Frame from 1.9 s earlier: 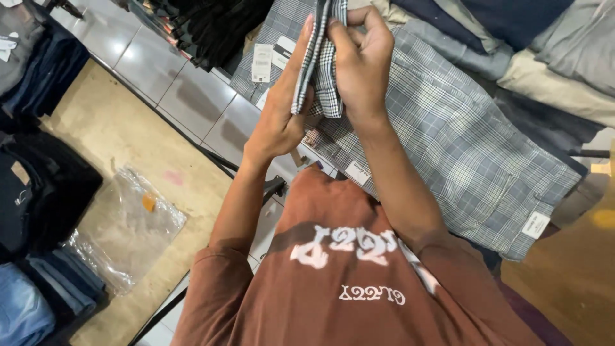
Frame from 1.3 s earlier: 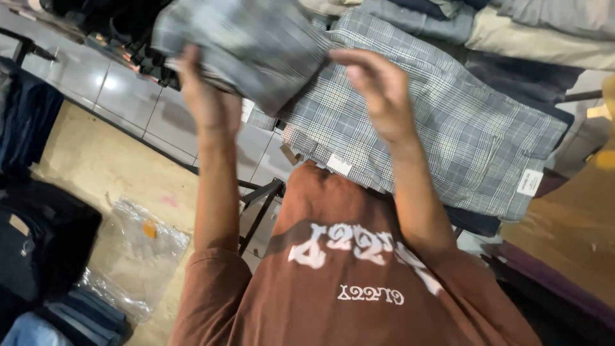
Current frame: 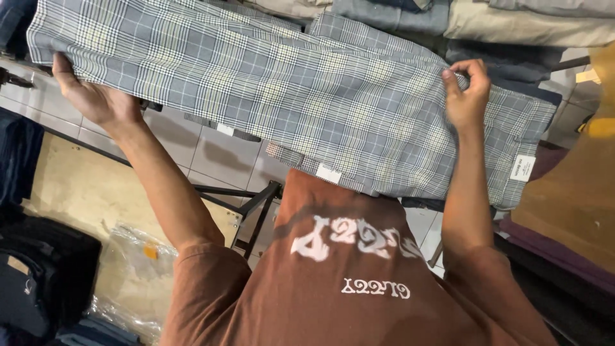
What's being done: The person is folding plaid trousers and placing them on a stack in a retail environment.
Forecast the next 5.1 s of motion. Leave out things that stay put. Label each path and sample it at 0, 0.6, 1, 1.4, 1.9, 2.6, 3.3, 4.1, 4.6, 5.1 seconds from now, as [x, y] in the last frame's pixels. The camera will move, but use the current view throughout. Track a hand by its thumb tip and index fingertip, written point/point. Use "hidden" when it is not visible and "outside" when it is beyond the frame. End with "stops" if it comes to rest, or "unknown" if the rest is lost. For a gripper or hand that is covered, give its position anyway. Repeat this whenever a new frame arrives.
grey plaid trousers: [298, 96] [297, 95] [302, 101] [289, 112] [256, 116] [245, 113] [253, 113] [244, 116] [263, 109] [295, 100]
left hand: [58, 56]/[59, 33] [63, 59]/[66, 35] [61, 59]/[65, 35] [41, 65]/[47, 46] [38, 80]/[46, 61] [8, 90]/[8, 67] [83, 79]/[66, 60] [76, 74]/[93, 65] [41, 82]/[54, 65] [60, 77]/[71, 46]
right hand: [443, 72]/[450, 72] [396, 62]/[409, 60] [319, 57]/[329, 55] [233, 55]/[246, 46] [173, 43]/[184, 45] [160, 10]/[153, 13] [122, 10]/[129, 15] unknown

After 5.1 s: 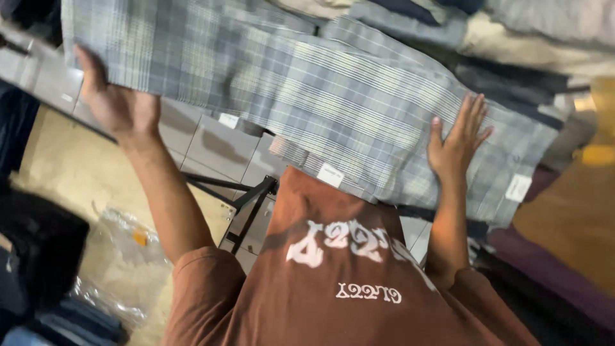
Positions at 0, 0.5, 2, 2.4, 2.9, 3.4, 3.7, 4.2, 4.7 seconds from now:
grey plaid trousers: [322, 96] [324, 91] [423, 125] [417, 123] [424, 133] [440, 137] [439, 128] [363, 103] [358, 105]
left hand: [80, 52]/[95, 19] [79, 38]/outside [332, 93]/[306, 60] [304, 74]/[309, 84] [308, 83]/[316, 72] [309, 86]/[320, 71] [300, 84]/[305, 68] [264, 69]/[286, 70] [288, 77]/[292, 80]
right hand: [434, 118]/[467, 96] [521, 132]/[564, 128] [433, 133]/[440, 127] [430, 132]/[444, 123] [513, 192]/[529, 208] [587, 216]/[586, 203] [577, 138]/outside [271, 155]/[275, 125] [411, 103]/[419, 106]

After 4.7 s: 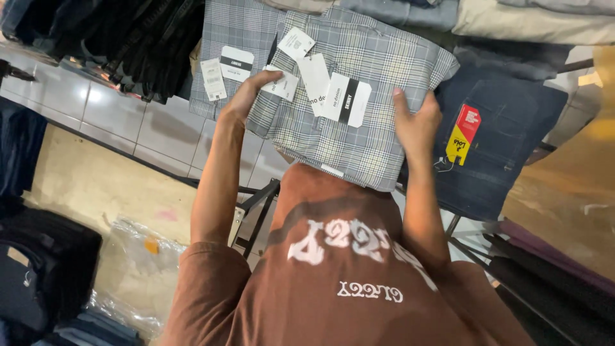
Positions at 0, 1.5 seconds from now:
grey plaid trousers: [348, 98] [359, 84]
left hand: [276, 74]/[283, 77] [302, 62]/[293, 51]
right hand: [400, 93]/[409, 96] [424, 55]/[439, 54]

